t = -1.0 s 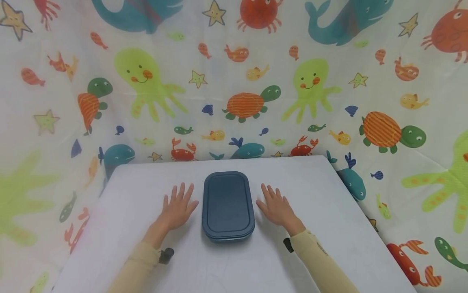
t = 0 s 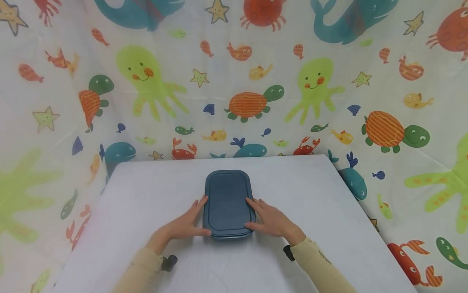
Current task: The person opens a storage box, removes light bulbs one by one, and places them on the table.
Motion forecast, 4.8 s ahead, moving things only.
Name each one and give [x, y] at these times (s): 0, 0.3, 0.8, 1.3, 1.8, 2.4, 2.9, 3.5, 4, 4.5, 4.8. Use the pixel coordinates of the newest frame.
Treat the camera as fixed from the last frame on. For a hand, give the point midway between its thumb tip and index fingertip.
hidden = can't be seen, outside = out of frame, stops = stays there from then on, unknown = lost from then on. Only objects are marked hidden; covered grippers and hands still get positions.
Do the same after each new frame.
dark blue box lid: [229, 202] [229, 202] [229, 202] [229, 201] [229, 201] [221, 199] [210, 199] [197, 202] [184, 207] [173, 212] [168, 215]

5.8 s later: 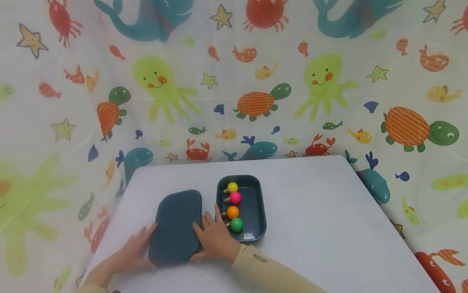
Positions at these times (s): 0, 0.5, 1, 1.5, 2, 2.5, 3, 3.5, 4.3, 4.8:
left hand: [151, 246] [152, 246] [161, 240] [178, 229] [200, 223] unknown
right hand: [188, 243] [191, 245] [191, 240] [196, 225] [213, 207] [228, 197] unknown

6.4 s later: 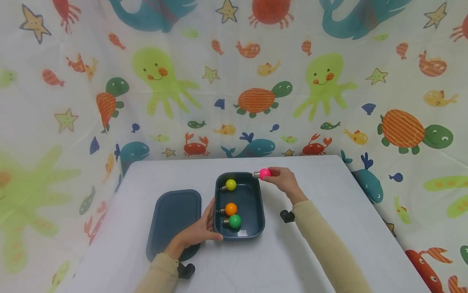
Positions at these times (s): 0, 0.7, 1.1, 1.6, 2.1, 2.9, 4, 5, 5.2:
pink light bulb: [263, 174] [281, 181] [282, 184] [282, 186] [283, 187] stops
right hand: [263, 174] [282, 181] [282, 185] [283, 186] [284, 187] [270, 175] [239, 179] [233, 187] [233, 187]

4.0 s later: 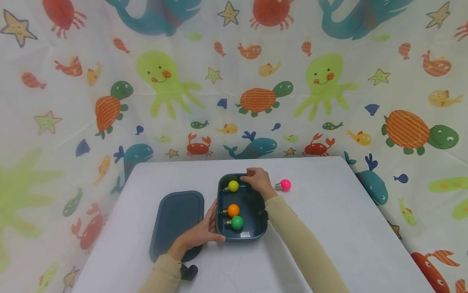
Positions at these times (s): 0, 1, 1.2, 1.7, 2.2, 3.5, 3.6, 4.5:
yellow light bulb: [232, 186] [230, 186] [230, 185] [230, 185] [230, 184] [232, 183] [233, 183] [264, 181]
right hand: [240, 174] [234, 181] [234, 182] [233, 183] [231, 184] [232, 184] [233, 183] [264, 181]

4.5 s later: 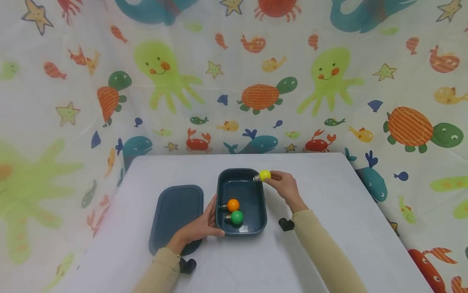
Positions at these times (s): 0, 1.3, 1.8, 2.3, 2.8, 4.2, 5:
yellow light bulb: [263, 176] [290, 191] [290, 191] [291, 195] stops
right hand: [264, 176] [291, 193] [291, 193] [293, 190] [283, 174] [237, 188] [233, 202]

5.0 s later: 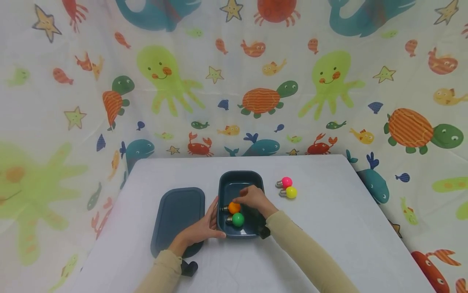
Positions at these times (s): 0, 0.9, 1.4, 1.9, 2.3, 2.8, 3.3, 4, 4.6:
orange light bulb: [233, 208] [231, 207] [231, 207] [235, 204] [241, 200] [254, 190] [269, 190] [281, 194] [290, 201]
right hand: [232, 198] [228, 205] [228, 206] [233, 201] [239, 197] [254, 188] [269, 188] [282, 192] [290, 201]

